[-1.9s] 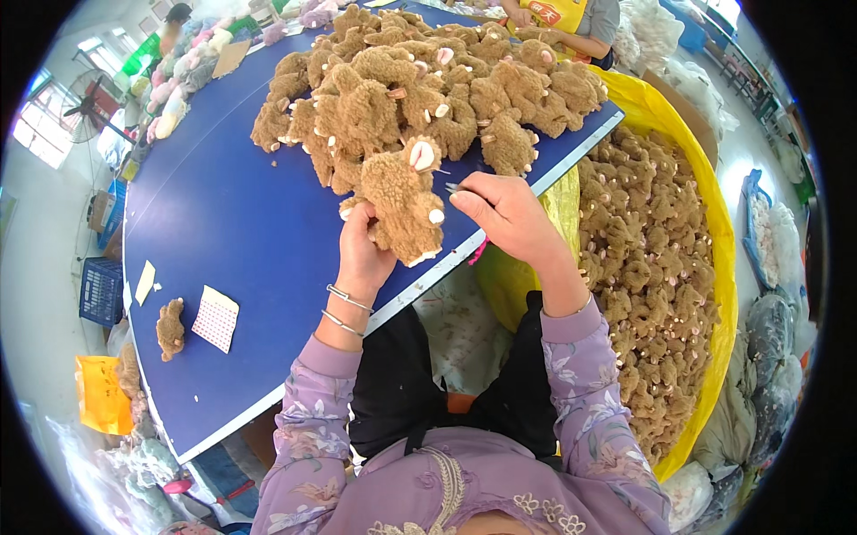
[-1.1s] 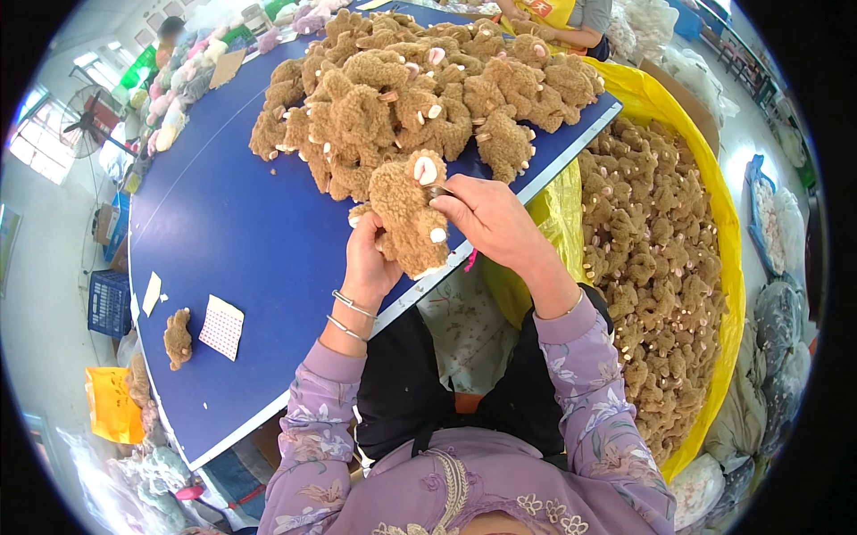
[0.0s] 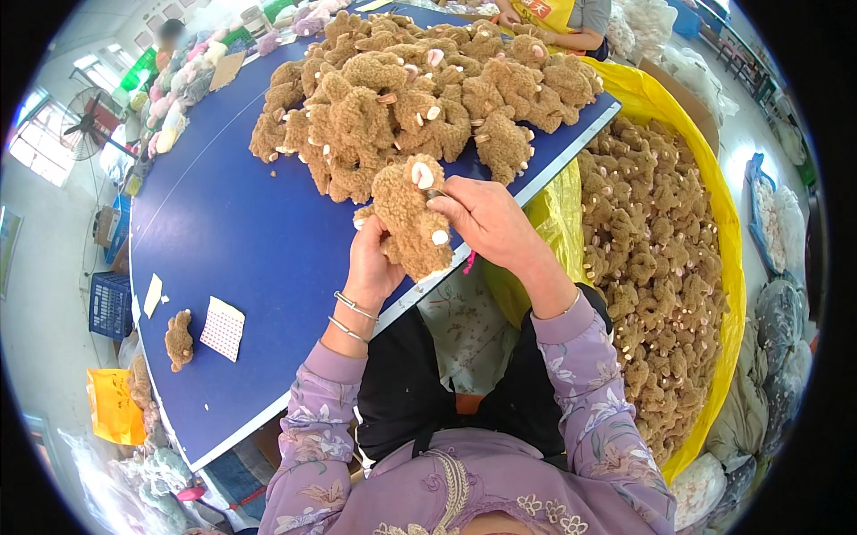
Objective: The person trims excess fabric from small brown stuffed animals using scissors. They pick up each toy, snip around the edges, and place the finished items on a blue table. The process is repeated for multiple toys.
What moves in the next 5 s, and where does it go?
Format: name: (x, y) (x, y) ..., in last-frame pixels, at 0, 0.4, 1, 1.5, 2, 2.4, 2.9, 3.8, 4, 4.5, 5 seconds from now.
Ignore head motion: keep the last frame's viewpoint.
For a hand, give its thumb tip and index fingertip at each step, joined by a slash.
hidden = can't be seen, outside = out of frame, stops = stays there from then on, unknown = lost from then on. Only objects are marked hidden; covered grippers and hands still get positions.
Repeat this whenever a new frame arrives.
thread snips with pink cord: (438, 194) (437, 196) (528, 146) (476, 172) (451, 194) (451, 205) (437, 220) (455, 202) (441, 232) (627, 156) (516, 153)
brown plush toy: (410, 215) (413, 217) (420, 203) (398, 209) (375, 201) (383, 204) (375, 200) (391, 205) (371, 204) (678, 82) hidden
brown plush toy: (503, 144) (503, 144) (503, 144) (503, 144) (503, 144) (503, 144) (503, 144) (503, 144) (503, 144) (503, 144) (469, 159)
left hand: (376, 213)/(399, 202) (382, 213)/(403, 201) (386, 210)/(401, 197) (397, 206)/(412, 199) (378, 196)/(389, 189) (383, 201)/(395, 199) (378, 199)/(392, 200) (398, 203)/(404, 198) (364, 194)/(368, 182) (387, 191)/(403, 202) (433, 206)/(430, 190)
right hand: (435, 203)/(445, 200) (433, 203)/(446, 204) (495, 145)/(493, 150) (449, 181)/(451, 198) (425, 204)/(431, 221) (429, 209)/(431, 193) (418, 227)/(423, 209) (433, 210)/(441, 204) (429, 237)/(439, 230) (623, 132)/(606, 121) (497, 164)/(499, 163)

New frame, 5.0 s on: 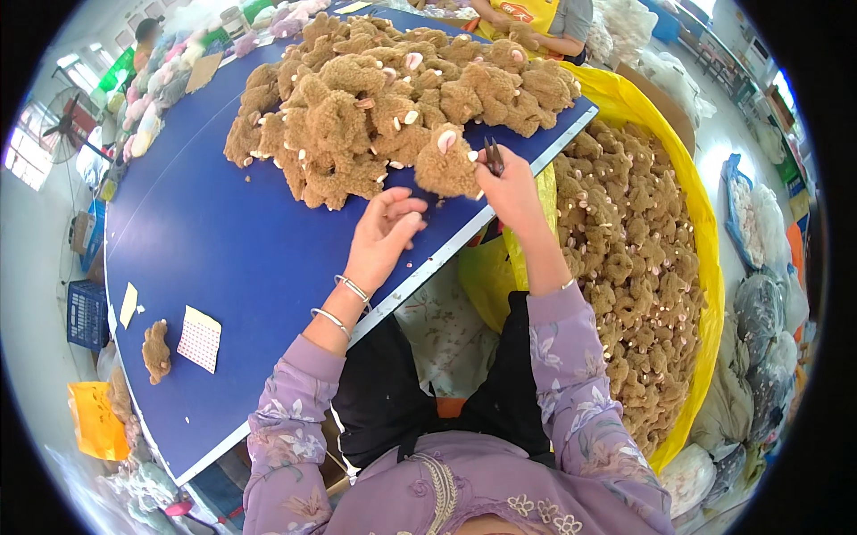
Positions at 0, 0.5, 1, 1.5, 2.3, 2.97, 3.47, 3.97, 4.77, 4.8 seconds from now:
thread snips with pink cord: (494, 158) (469, 173) (447, 198) (447, 196) (431, 218) (446, 198) (426, 220) (434, 215) (487, 166) (485, 166)
brown plush toy: (449, 163) (385, 200) (389, 209) (382, 212) (352, 197) (360, 200) (360, 195) (354, 198) (419, 196) (417, 195)
left hand: (411, 211)/(408, 194) (380, 203)/(381, 186) (366, 202)/(377, 190) (365, 199)/(384, 188) (326, 193)/(345, 180) (331, 185)/(352, 176) (343, 183)/(365, 176) (332, 186)/(347, 181) (385, 188)/(406, 189) (391, 195)/(406, 195)
right hand: (476, 169)/(477, 167) (441, 179)/(442, 182) (428, 208)/(431, 199) (419, 207)/(420, 198) (400, 220)/(413, 203) (416, 204)/(428, 199) (402, 220)/(412, 211) (410, 214)/(426, 225) (465, 163)/(459, 178) (462, 165)/(457, 179)

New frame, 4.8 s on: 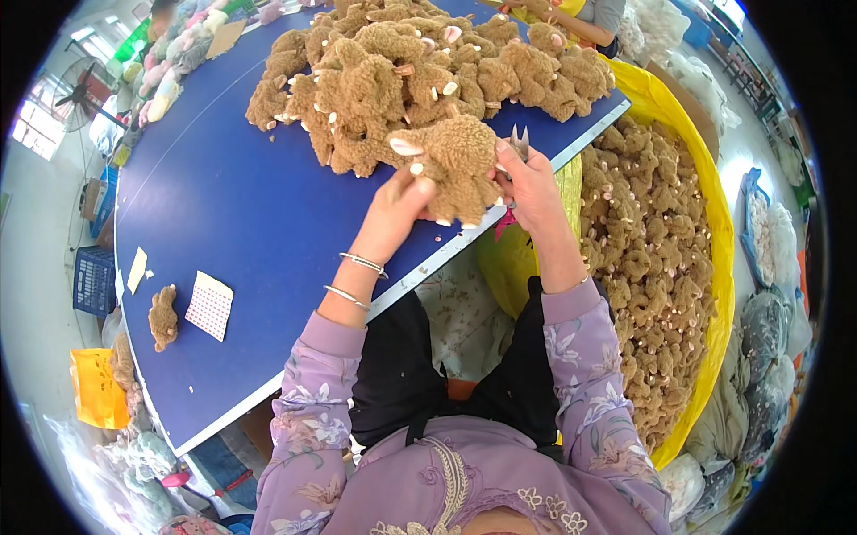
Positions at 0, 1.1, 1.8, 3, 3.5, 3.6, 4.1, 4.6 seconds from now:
thread snips with pink cord: (520, 144) hidden hidden (490, 153) (495, 153) (490, 151) (501, 146) (477, 166)
brown plush toy: (454, 166) (503, 158) hidden hidden hidden hidden hidden hidden
brown plush toy: (364, 90) (364, 90) (364, 90) (364, 90) (364, 90) (364, 90) (356, 110) (399, 170)
left hand: (422, 166)/(436, 168) (357, 144)/(399, 152) outside outside outside outside (387, 160)/(370, 133) (396, 189)/(400, 163)
right hand: (497, 142)/(490, 156) (542, 138)/(531, 131) (474, 146)/(476, 155) (472, 153)/(474, 160) (476, 152)/(479, 159) (475, 151)/(477, 158) (485, 138)/(472, 152) (452, 169)/(444, 162)

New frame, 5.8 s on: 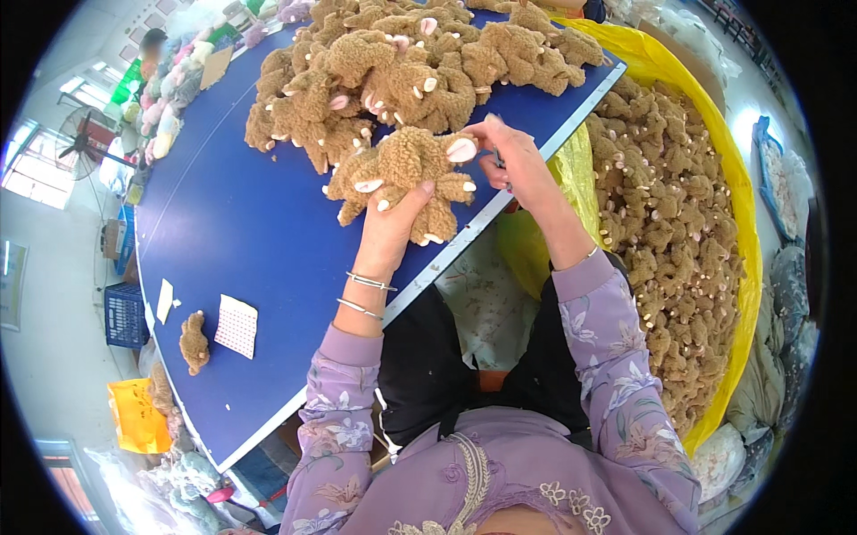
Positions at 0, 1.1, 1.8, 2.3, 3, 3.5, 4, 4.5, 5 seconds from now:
thread snips with pink cord: (493, 156) (467, 172) (472, 159) (484, 145) (502, 145) (506, 151) (483, 163) (460, 175) (460, 192)
brown plush toy: (402, 177) (396, 156) (391, 175) (449, 184) (428, 188) (432, 196) (422, 193) (431, 200) (442, 208)
left hand: (434, 190)/(430, 174) (375, 163)/(406, 147) (396, 185)/(383, 172) (442, 205)/(435, 190) (424, 192)/(415, 174) (429, 183)/(420, 182) (410, 176)/(390, 203) (417, 184)/(412, 189) (446, 198)/(417, 206)
right hand: (484, 124)/(460, 146) (443, 180)/(434, 164) (439, 175)/(443, 167) (458, 155)/(452, 158) (470, 148)/(472, 156) (468, 159)/(470, 165) (475, 167)/(478, 175) (462, 184)/(471, 183) (444, 197)/(450, 182)

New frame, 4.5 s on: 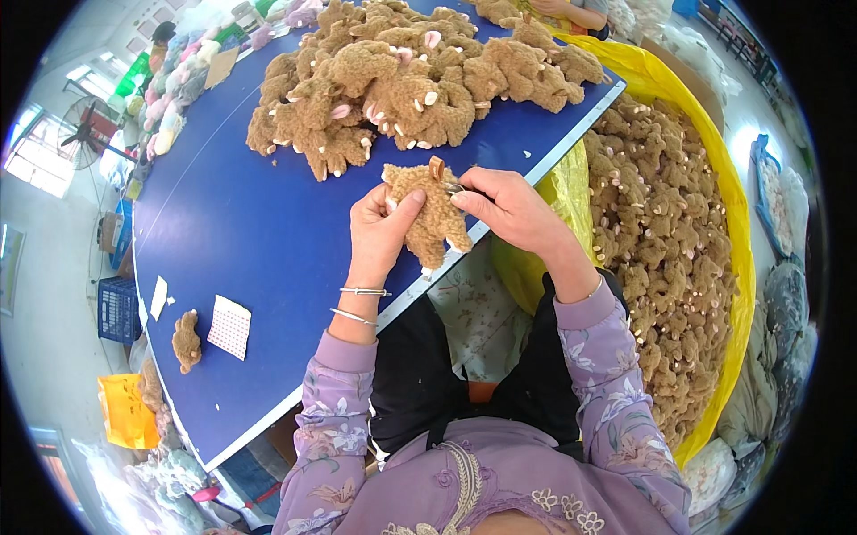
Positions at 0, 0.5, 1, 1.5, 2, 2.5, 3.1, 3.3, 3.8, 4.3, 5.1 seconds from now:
thread snips with pink cord: (457, 189) (456, 205) (537, 146) (510, 161) (512, 152) (514, 147) (524, 136) (524, 140) (549, 131) (520, 126) (469, 163)
brown plush toy: (427, 211) (438, 220) (462, 202) (472, 183) (471, 189) (477, 184) (486, 178) (487, 181) (514, 182) hidden hidden
brown plush toy: hidden hidden (407, 102) (407, 102) (407, 102) (407, 102) (407, 102) (407, 102) (407, 102) (404, 98) (417, 198)
left hand: (414, 195)/(409, 200) (442, 210)/(413, 217) (454, 217)/(441, 200) (354, 176)/(360, 177) (450, 218)/(454, 232) (452, 219)/(457, 247) (479, 232)/(469, 257) (463, 211)/(463, 222) (461, 258)/(456, 243) (431, 130)/(417, 94) (390, 196)/(387, 189)
right hand: (458, 198)/(467, 196) (440, 209)/(446, 195) (514, 146)/(517, 143) (490, 177)/(488, 171) (490, 167)/(483, 165) (493, 156)/(490, 159) (505, 146)/(500, 151) (504, 147)/(498, 153) (544, 135)/(530, 135) (497, 129)/(492, 144) (439, 175)/(432, 169)

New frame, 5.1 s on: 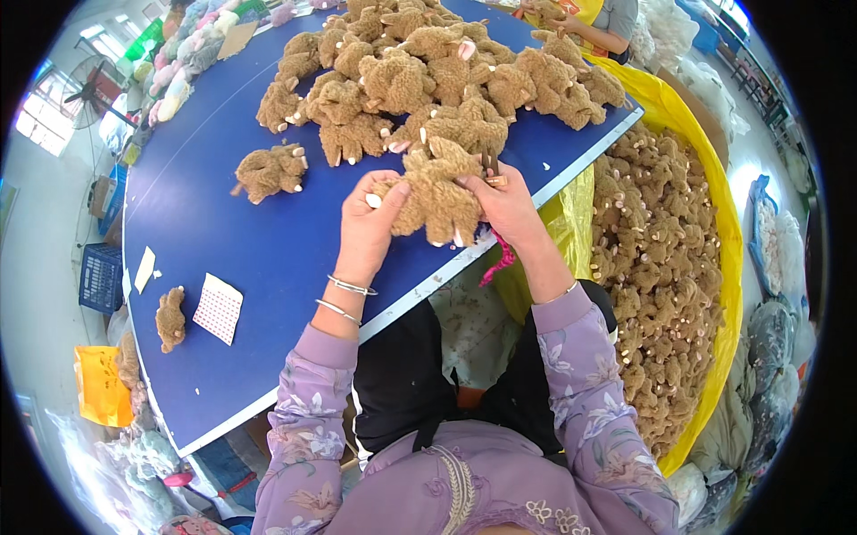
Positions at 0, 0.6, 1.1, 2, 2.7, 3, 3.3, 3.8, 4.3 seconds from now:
thread snips with pink cord: (490, 167) (494, 164) (464, 204) (448, 206) (484, 191) (471, 214) (477, 196) (485, 171) (485, 177)
brown plush toy: (435, 195) (451, 199) (379, 171) (385, 171) (380, 170) (393, 164) (547, 136) hidden hidden
brown plush toy: (270, 173) (270, 173) (270, 173) (270, 173) (270, 173) (270, 173) (270, 173) (251, 192) (435, 196)
left hand: (406, 190)/(403, 182) (448, 230)/(434, 175) (388, 175)/(409, 163) (413, 181)/(409, 175) (392, 171)/(399, 163) (395, 174)/(403, 164) (507, 187)/(504, 156) (290, 183)/(277, 171) (451, 253)/(455, 248)
right hand: (458, 175)/(452, 168) (477, 165)/(457, 172) (430, 215)/(444, 197) (422, 215)/(436, 210) (445, 195)/(463, 189) (442, 212)/(457, 206) (485, 168)/(482, 173) (467, 172)/(461, 181) (458, 187)/(452, 169)

